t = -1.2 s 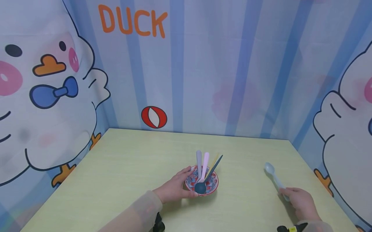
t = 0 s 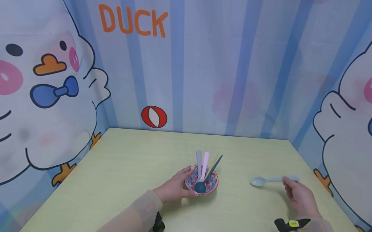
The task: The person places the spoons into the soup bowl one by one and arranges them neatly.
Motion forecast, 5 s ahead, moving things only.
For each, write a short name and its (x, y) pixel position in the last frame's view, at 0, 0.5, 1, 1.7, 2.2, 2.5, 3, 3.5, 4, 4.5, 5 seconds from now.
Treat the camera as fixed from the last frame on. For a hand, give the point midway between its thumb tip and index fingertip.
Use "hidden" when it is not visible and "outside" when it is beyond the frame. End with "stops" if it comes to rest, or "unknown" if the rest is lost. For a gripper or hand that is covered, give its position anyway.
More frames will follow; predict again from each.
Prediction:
light blue plastic spoon: (273, 180) (275, 179) (275, 177) (269, 169) (259, 164) (253, 162) (244, 161) (236, 162) (228, 163) (221, 168) (217, 171)
right hand: (275, 171) (276, 170) (278, 169) (272, 161) (263, 155) (257, 153) (249, 152) (241, 152) (233, 153) (226, 156) (223, 158)

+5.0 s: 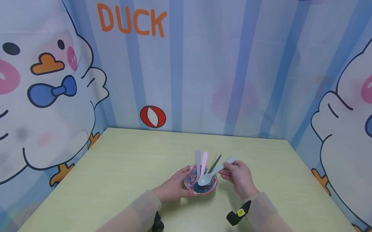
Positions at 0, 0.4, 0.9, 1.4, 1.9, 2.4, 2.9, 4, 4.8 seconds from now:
light blue plastic spoon: (216, 171) (214, 173) (212, 175) stops
right hand: (222, 158) (220, 160) (218, 162) stops

